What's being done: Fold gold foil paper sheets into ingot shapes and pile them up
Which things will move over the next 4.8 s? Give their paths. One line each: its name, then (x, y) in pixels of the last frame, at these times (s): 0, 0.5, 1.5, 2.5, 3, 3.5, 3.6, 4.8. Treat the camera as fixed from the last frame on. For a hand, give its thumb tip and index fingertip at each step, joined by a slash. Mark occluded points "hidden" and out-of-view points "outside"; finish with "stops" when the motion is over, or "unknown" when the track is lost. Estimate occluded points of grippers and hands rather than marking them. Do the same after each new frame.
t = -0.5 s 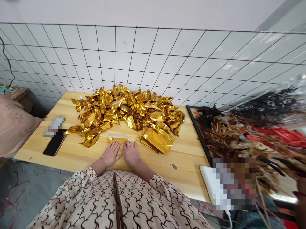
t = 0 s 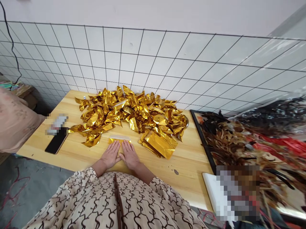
left hand: (120, 156)/(120, 144) (116, 153)/(114, 141) (123, 152)/(122, 141) (119, 154)/(118, 142) (114, 151)/(114, 141) (110, 149)/(110, 141) (109, 149)/(109, 141) (106, 145)/(111, 143)
right hand: (118, 153)/(120, 143) (123, 152)/(125, 142) (127, 150)/(127, 141) (122, 151)/(123, 142) (122, 150)/(125, 141) (114, 154)/(115, 143) (115, 154)/(115, 143) unknown

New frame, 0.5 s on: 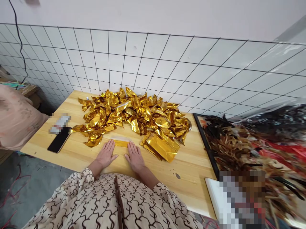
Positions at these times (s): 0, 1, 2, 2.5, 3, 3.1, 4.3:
left hand: (116, 154)/(115, 143) (124, 153)/(123, 143) (119, 155)/(119, 144) (115, 153)/(115, 142) (111, 151)/(111, 142) (109, 150)/(110, 142) (107, 146)/(112, 145)
right hand: (124, 154)/(126, 144) (128, 152)/(129, 142) (123, 153)/(124, 143) (123, 152)/(126, 142) (115, 155)/(116, 145) (116, 155)/(116, 145) unknown

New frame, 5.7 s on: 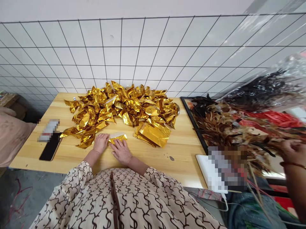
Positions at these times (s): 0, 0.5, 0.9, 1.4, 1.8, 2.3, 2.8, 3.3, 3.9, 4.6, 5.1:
left hand: (107, 137)/(110, 136) (108, 137)/(110, 136) (107, 143)/(110, 140) (109, 148)/(112, 141) (110, 147)/(112, 140) (110, 146)/(112, 139) (112, 145)/(113, 138) (118, 151)/(118, 143) stops
right hand: (111, 152)/(109, 143) (111, 152)/(109, 144) (111, 152)/(109, 144) (111, 152)/(110, 144) (112, 152)/(110, 143) (113, 150)/(111, 143) (121, 149)/(120, 142) (125, 146)/(121, 143) (127, 145)/(122, 141) stops

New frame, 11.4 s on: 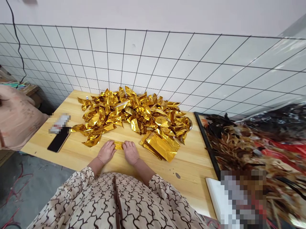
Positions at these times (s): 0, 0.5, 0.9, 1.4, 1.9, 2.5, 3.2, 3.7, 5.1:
left hand: (115, 149)/(116, 146) (115, 148)/(117, 146) (115, 147)/(117, 145) (117, 148)/(117, 145) (114, 145)/(117, 146) (110, 142)/(114, 140) (120, 156)/(120, 143) stops
right hand: (124, 147)/(120, 144) (125, 149)/(120, 143) (122, 149)/(122, 143) (121, 148)/(122, 143) (123, 147)/(122, 145) (123, 144)/(125, 145) (117, 148)/(117, 140) (115, 153)/(117, 141) (116, 152)/(117, 141)

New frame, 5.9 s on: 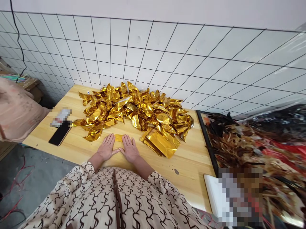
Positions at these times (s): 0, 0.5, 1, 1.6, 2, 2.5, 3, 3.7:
left hand: (118, 149)/(115, 136) (122, 152)/(121, 138) (120, 151)/(119, 138) (113, 146)/(113, 137) (111, 143)/(112, 140) (111, 143)/(112, 141) (111, 141)/(113, 142) (117, 145)/(120, 145)
right hand: (119, 147)/(121, 136) (120, 147)/(120, 137) (120, 148)/(121, 138) (124, 146)/(125, 138) (128, 144)/(126, 142) (129, 144)/(127, 145) (123, 144)/(123, 140) (120, 144)/(121, 146)

